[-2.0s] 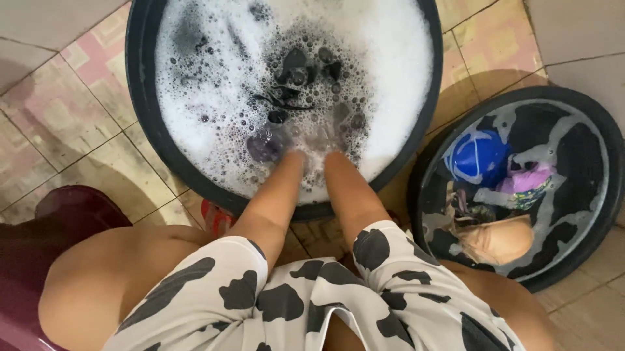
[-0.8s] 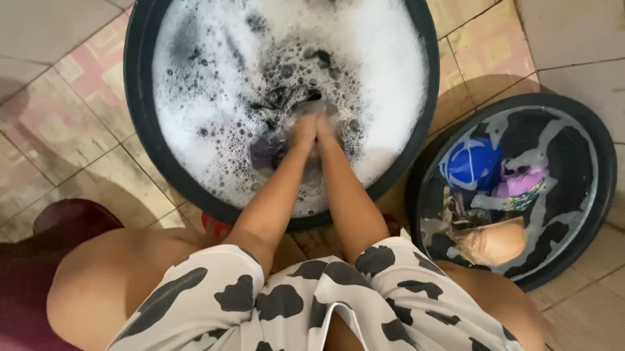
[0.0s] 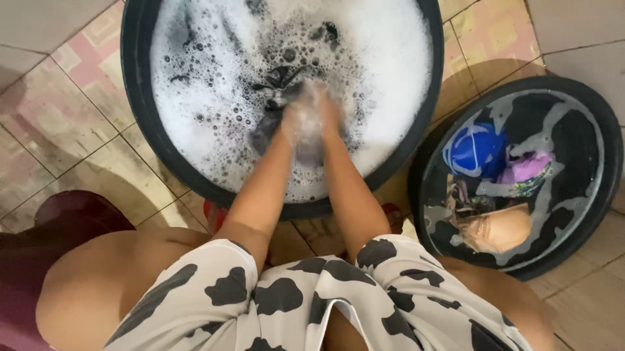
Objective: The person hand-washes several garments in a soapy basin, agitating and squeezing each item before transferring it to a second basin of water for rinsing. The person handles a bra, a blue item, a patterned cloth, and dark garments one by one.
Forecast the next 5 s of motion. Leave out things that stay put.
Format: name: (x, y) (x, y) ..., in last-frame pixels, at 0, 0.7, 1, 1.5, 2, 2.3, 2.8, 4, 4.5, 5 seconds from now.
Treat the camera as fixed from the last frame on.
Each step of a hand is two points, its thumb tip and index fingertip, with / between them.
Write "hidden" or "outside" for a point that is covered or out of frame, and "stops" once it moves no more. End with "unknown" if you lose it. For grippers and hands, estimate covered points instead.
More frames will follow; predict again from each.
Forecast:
black bra: (307, 107) (309, 114) (307, 86) (311, 106) (310, 103) (311, 100) (347, 48) (314, 53) (311, 104) (386, 174)
left hand: (307, 90)/(310, 101) (299, 79)/(303, 92) (315, 77)/(291, 83) (315, 82)/(296, 80) (315, 87)/(307, 100) (313, 82)/(304, 90) (354, 37)/(335, 48) (285, 31)/(308, 32) (292, 82)/(319, 84) (407, 175)/(389, 147)
right hand: (317, 95)/(321, 99) (321, 88)/(328, 95) (320, 82)/(323, 90) (311, 84)/(323, 80) (318, 94)/(328, 105) (316, 90)/(330, 99) (368, 43)/(335, 42) (304, 37)/(320, 35) (295, 99)/(319, 79) (413, 163)/(405, 157)

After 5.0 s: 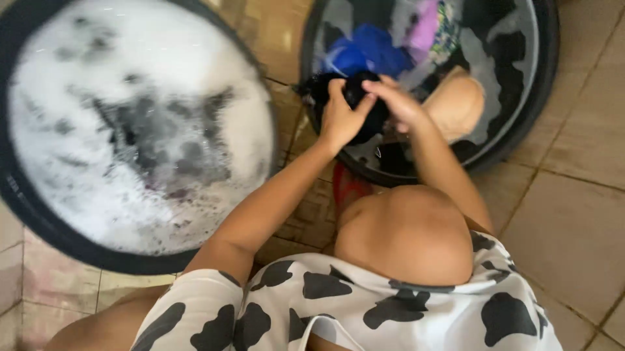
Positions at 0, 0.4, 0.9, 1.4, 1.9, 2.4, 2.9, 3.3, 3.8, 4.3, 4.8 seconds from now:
black bra: (353, 105) (379, 112) (385, 109) (399, 102) (412, 106) (419, 121) (428, 128) (426, 110) (414, 104) (410, 103) (416, 93)
left hand: (371, 94)/(343, 78) (376, 87)/(359, 80) (392, 74)/(386, 72) (402, 59)/(387, 68) (378, 47)/(370, 42) (383, 111)/(389, 96) (412, 86)/(417, 64) (421, 93)/(401, 83) (398, 94)/(387, 83) (408, 69)/(403, 75) (416, 72)/(411, 76)
right hand: (371, 79)/(365, 80) (382, 84)/(379, 87) (393, 79)/(393, 79) (432, 82)/(411, 82) (436, 108)/(449, 81) (442, 121)/(468, 72) (437, 122)/(454, 88) (438, 81)/(438, 79) (415, 88)/(436, 92) (435, 90)/(412, 87) (446, 73)/(456, 73)

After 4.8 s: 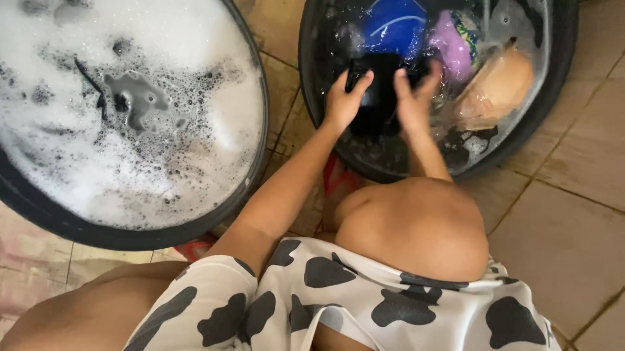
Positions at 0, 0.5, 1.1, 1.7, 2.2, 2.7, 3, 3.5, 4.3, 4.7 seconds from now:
black bra: (376, 93) (368, 95) (359, 111) (365, 110) (363, 105) (366, 113) (365, 113) (364, 115) (380, 115) (355, 118)
left hand: (370, 74)/(368, 75) (372, 70)/(371, 89) (359, 80)/(347, 92) (363, 88)/(344, 81) (371, 85)/(361, 94) (363, 99)/(346, 77) (367, 93)/(355, 94) (364, 81)/(364, 96) (379, 89)/(363, 73) (360, 74)/(352, 46)
right hand: (402, 70)/(416, 64) (385, 63)/(372, 70) (360, 81)/(357, 83) (371, 82)/(370, 86) (373, 80)/(364, 84) (369, 91)/(377, 87) (373, 89)/(368, 94) (371, 82)/(364, 92) (421, 23)/(443, 12) outside

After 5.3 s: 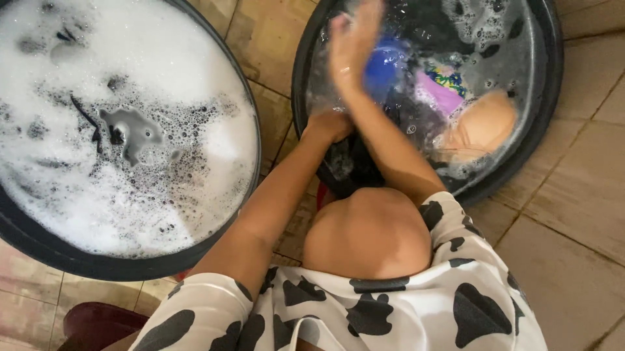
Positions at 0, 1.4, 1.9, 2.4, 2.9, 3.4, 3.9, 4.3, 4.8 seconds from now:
black bra: (352, 161) (317, 173) stops
purple and black garment bundle: hidden hidden (200, 199) (180, 139) (126, 188) (139, 152) (181, 154) (51, 209) (208, 160)
left hand: (353, 117)/(350, 114) (163, 230)/(151, 195) (196, 194)/(203, 186) (171, 173)/(154, 149) (122, 182)/(117, 177) (124, 147)/(96, 129) (166, 158)/(165, 146) (49, 236)/(31, 211) (193, 173)/(195, 148)
right hand: (342, 16)/outside (216, 182)/(188, 167) (183, 198)/(181, 174) (233, 185)/(243, 170) (189, 139)/(190, 126) (198, 160)/(192, 127) (216, 168)/(215, 144) (121, 238)/(80, 178) (218, 161)/(221, 144)

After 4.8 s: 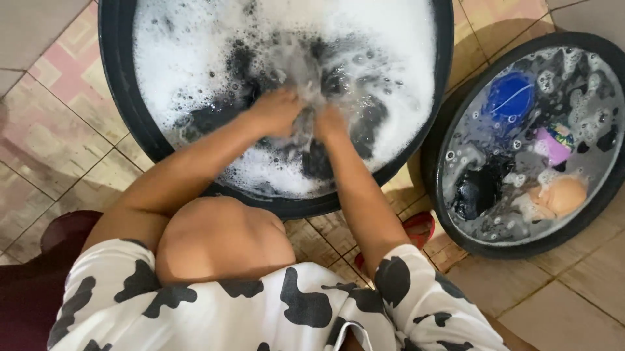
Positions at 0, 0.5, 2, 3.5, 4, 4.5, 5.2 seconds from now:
purple and black garment bundle: (305, 117) (357, 73) (309, 107) (302, 92) (273, 113) (275, 120) (385, 141)
left hand: (293, 122)/(305, 101) (295, 86)/(308, 57) (307, 93)/(292, 82) (272, 53)/(306, 56) (290, 79)/(314, 90) (287, 91)/(307, 99) (306, 133)/(322, 107)
right hand: (309, 123)/(317, 109) (383, 65)/(370, 54) (328, 95)/(317, 99) (293, 97)/(329, 71) (258, 146)/(253, 130) (259, 167)/(251, 143) (407, 134)/(380, 114)

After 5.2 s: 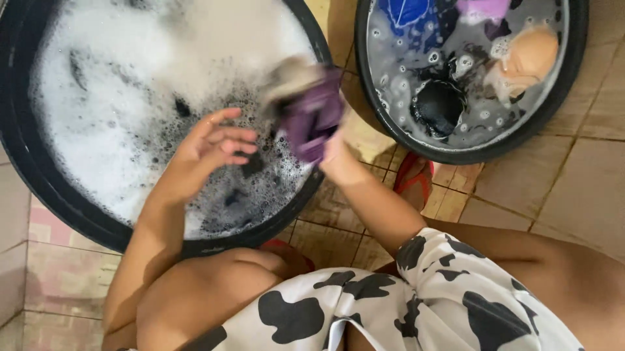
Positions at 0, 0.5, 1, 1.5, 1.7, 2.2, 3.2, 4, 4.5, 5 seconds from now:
purple and black garment bundle: (308, 109) (411, 58) stops
dark garment: hidden hidden hidden (229, 146) (215, 124) (227, 146) (213, 110) (237, 128) (239, 109) (242, 135)
left hand: (234, 147)/(239, 115) (228, 145)/(226, 129) (213, 128)/(187, 100) (227, 161)/(220, 159) (204, 110)/(185, 89) (194, 146)/(183, 123) (204, 127)/(198, 111) (205, 150)/(203, 142) (241, 135)/(212, 104) (225, 149)/(219, 110)
right hand: (333, 88)/(296, 87) (379, 69)/(336, 50) (228, 92)/(231, 64) (258, 135)/(258, 129) (202, 86)/(192, 78) (265, 95)/(262, 75) (217, 101)/(200, 79) (244, 114)/(266, 92) (261, 110)/(259, 87) (234, 133)/(247, 134)

